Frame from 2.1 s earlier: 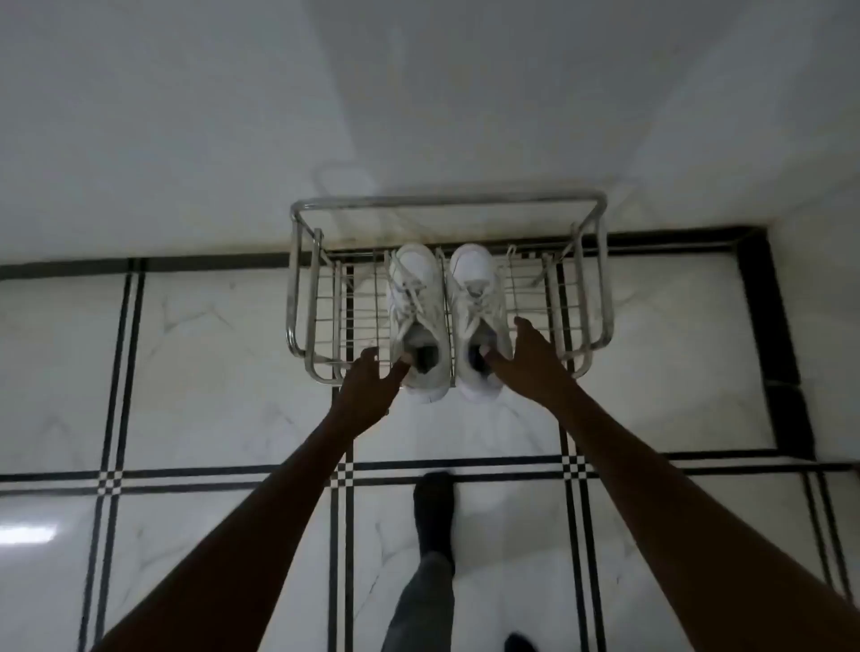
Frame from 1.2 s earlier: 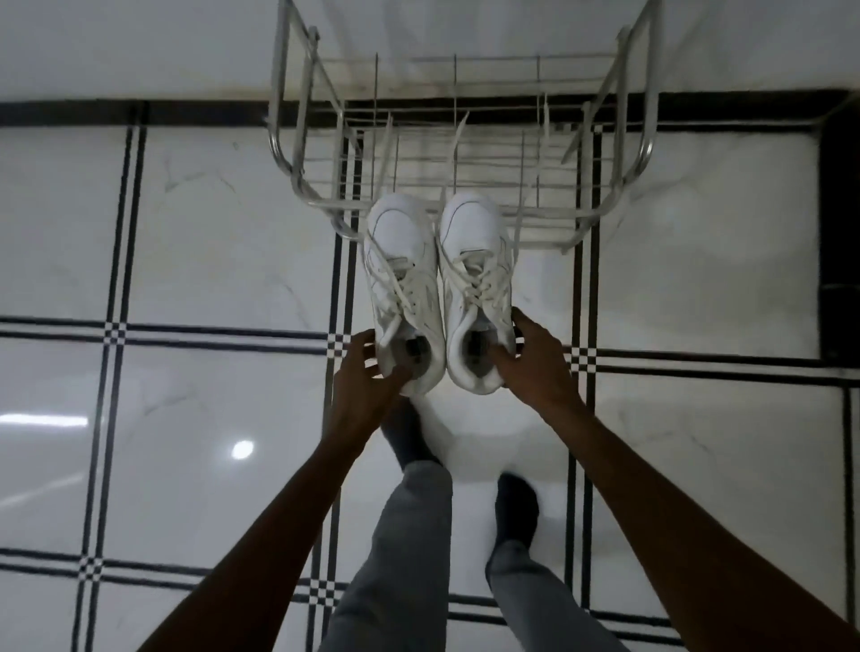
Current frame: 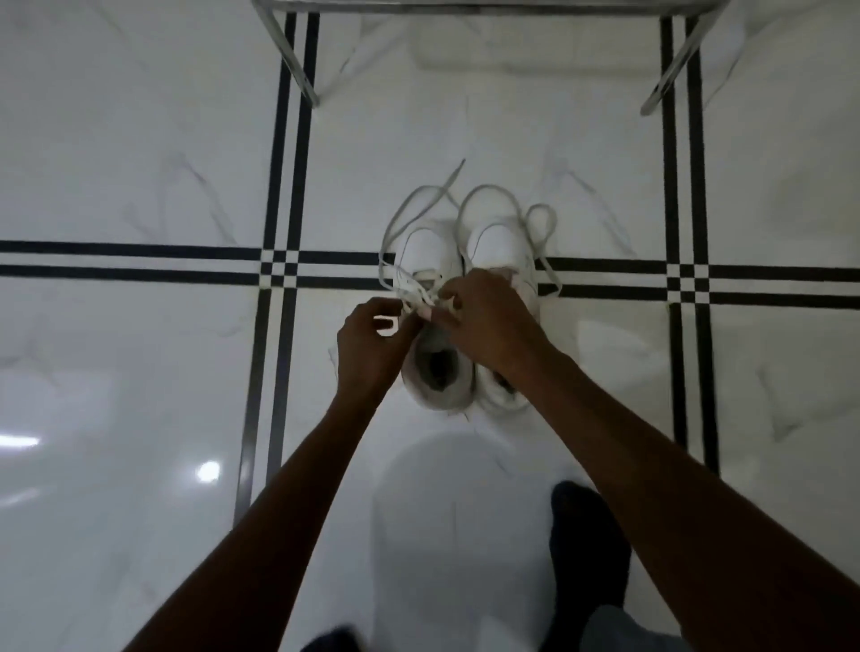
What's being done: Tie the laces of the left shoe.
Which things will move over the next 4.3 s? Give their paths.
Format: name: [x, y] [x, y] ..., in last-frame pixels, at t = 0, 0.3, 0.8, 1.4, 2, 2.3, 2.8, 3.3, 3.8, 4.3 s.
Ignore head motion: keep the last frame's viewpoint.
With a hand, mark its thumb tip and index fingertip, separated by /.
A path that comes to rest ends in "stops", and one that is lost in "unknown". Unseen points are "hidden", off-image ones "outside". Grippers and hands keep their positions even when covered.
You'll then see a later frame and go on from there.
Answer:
white sneaker (left foot): [433, 315] [432, 324] [421, 322] [411, 351] [413, 343] [417, 339] [410, 348] [419, 328] stops
left hand: [420, 307]/[405, 304] [421, 308]/[412, 312] [388, 289]/[387, 292] [377, 234]/[395, 249] [383, 248]/[401, 269] [403, 289]/[412, 264] [317, 246]/[319, 289] [345, 306]/[340, 296] [369, 319]/[386, 308] [360, 322]/[377, 300]
right hand: [428, 307]/[442, 297] [417, 314]/[429, 309] [443, 266]/[462, 278] [392, 286]/[382, 294] [423, 293]/[425, 286] [412, 269]/[421, 263] [467, 224]/[464, 230] [485, 254]/[527, 211] [449, 292]/[442, 295] [479, 300]/[459, 297]

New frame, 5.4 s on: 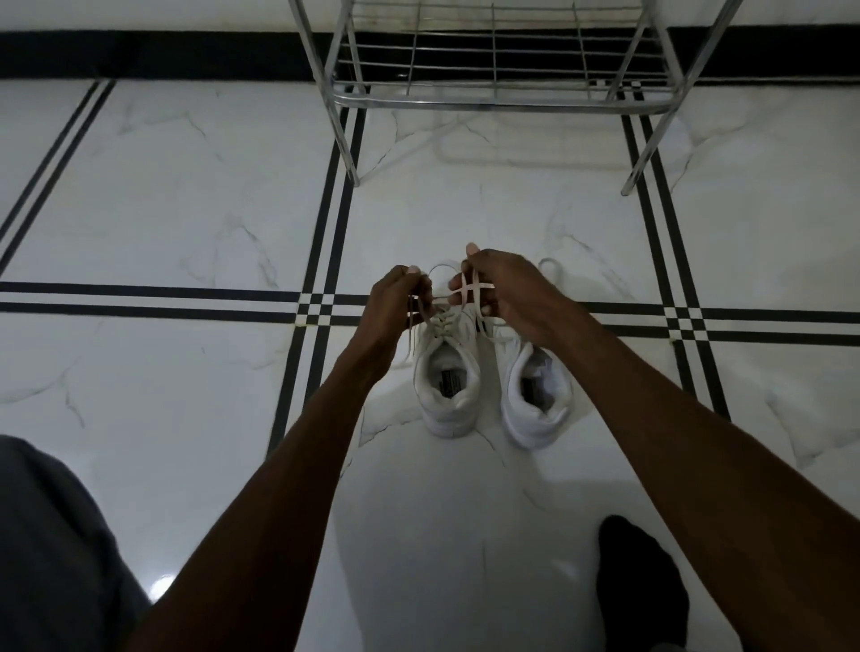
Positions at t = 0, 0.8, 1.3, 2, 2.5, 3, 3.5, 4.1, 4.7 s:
left hand: [416, 272]/[431, 288] [430, 300]/[437, 276] [422, 306]/[402, 281] [435, 306]/[434, 299] [373, 338]/[383, 333] [412, 341]/[412, 323] [424, 333]/[422, 329] [416, 341]/[411, 334] [403, 339]/[402, 339]
right hand: [469, 247]/[461, 272] [443, 297]/[437, 296] [441, 301]/[434, 299] [447, 305]/[456, 298] [507, 316]/[521, 303] [464, 327]/[441, 282] [466, 318]/[467, 319] [482, 335]/[479, 337] [493, 328]/[487, 333]

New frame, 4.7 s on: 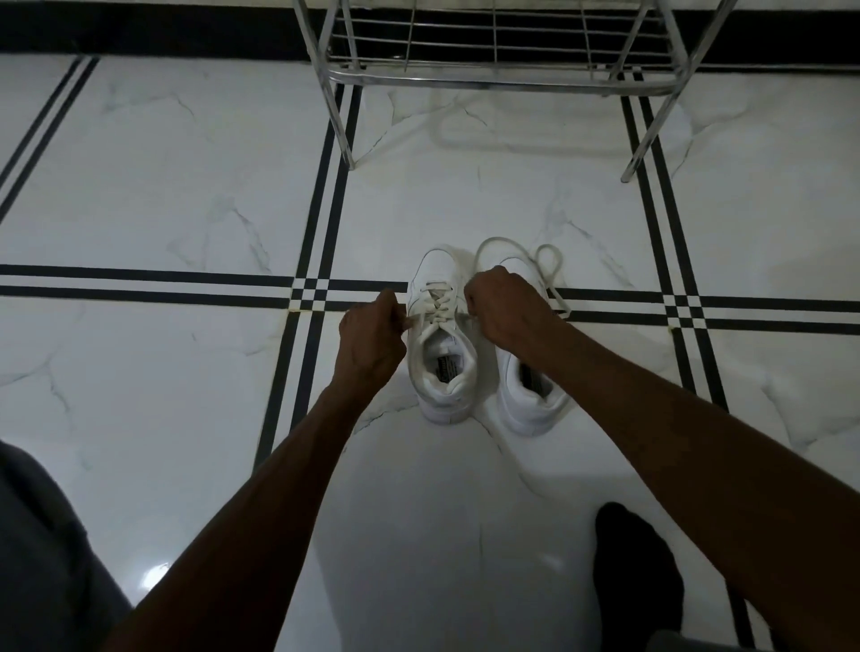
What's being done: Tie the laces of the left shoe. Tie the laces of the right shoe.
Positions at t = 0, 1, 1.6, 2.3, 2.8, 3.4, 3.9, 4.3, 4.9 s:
white sneaker (left foot): [441, 336] [389, 324] stops
left hand: [399, 325]/[398, 325] [460, 273]/[460, 282] [514, 310]/[494, 358] [545, 318]/[514, 329] [490, 310]/[497, 307] [523, 245]/[524, 253] [524, 258]/[521, 284] [513, 299]/[523, 269] [427, 235]/[420, 272]
right hand: [492, 314]/[485, 318] [509, 285]/[503, 278] [551, 310]/[552, 335] [549, 306]/[551, 307] [546, 307]/[545, 313] [525, 276]/[518, 278] [539, 298]/[536, 291] [536, 281]/[544, 270] [594, 290]/[591, 294]

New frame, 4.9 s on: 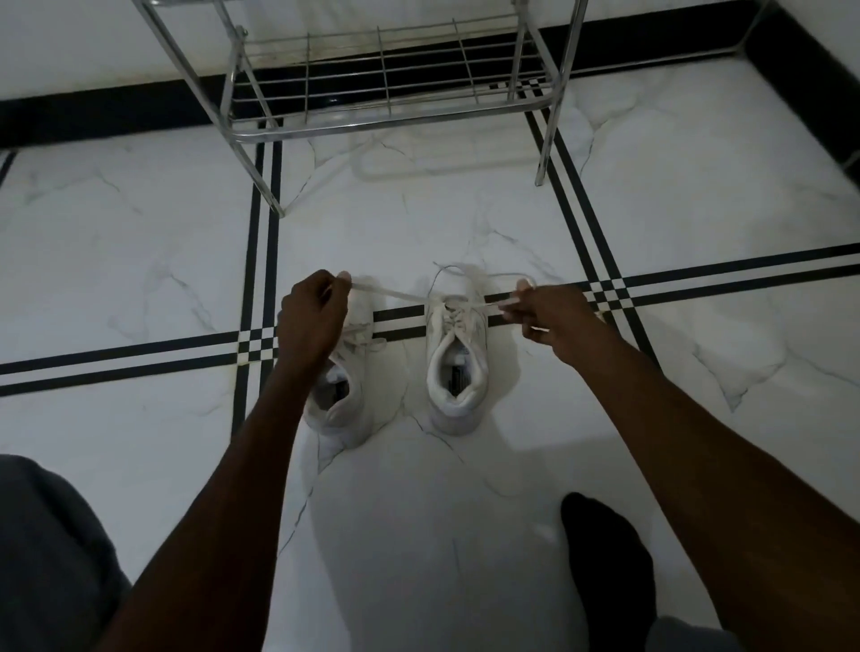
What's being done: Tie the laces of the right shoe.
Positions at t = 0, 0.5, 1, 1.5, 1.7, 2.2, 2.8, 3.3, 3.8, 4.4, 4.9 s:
left hand: [346, 271]/[348, 306] [431, 330]/[437, 318] [409, 345]/[416, 340] [424, 337]/[435, 323] [425, 341]/[433, 341] [414, 357]/[423, 362] [424, 276]/[433, 309] [430, 312]/[446, 289] [441, 316]/[427, 266] [428, 310]/[438, 298] [427, 319]/[434, 315]
right hand: [516, 292]/[513, 297] [490, 331]/[487, 312] [488, 332]/[483, 328] [486, 339]/[475, 331] [484, 339]/[479, 335] [491, 346]/[495, 340] [488, 275]/[476, 294] [461, 307]/[468, 286] [442, 292]/[445, 303] [449, 315]/[451, 307] [480, 319]/[484, 313]

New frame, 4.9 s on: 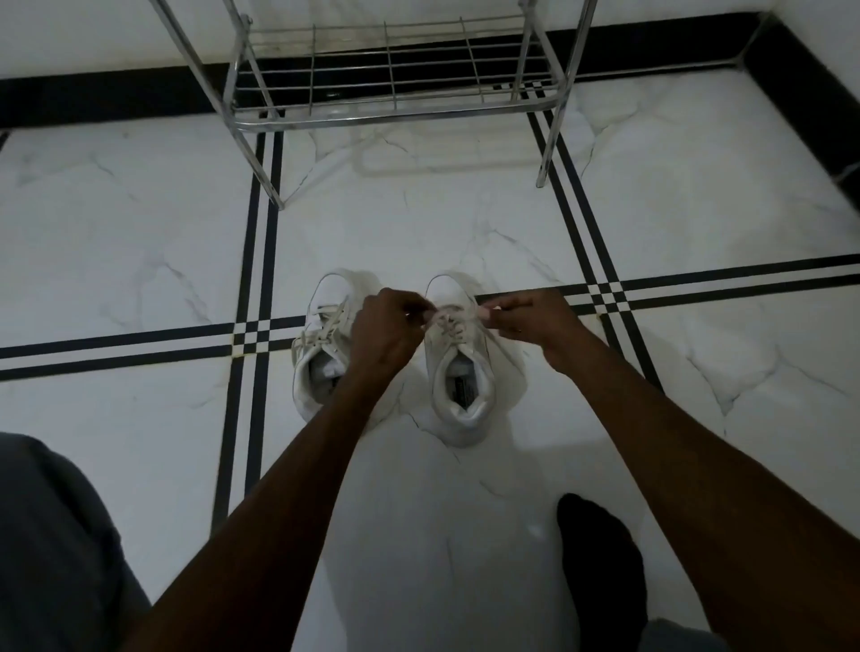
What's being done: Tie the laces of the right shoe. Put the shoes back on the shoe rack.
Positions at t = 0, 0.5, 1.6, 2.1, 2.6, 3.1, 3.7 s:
white sneaker (left foot): [329, 355] [329, 355] [329, 355] [336, 355] [359, 347] [351, 167] outside
white sneaker (right foot): [458, 358] [457, 357] [457, 356] [439, 347] [423, 335] [462, 139] outside
left hand: [427, 316]/[434, 312] [389, 351]/[397, 344] [420, 345]/[428, 345] [324, 313]/[319, 358] [351, 363]/[339, 341] [320, 201]/[304, 167] outside
right hand: [480, 317]/[484, 312] [515, 342]/[528, 348] [498, 340]/[493, 340] [448, 359]/[453, 329] [432, 348]/[442, 332] [499, 155]/[498, 132] outside

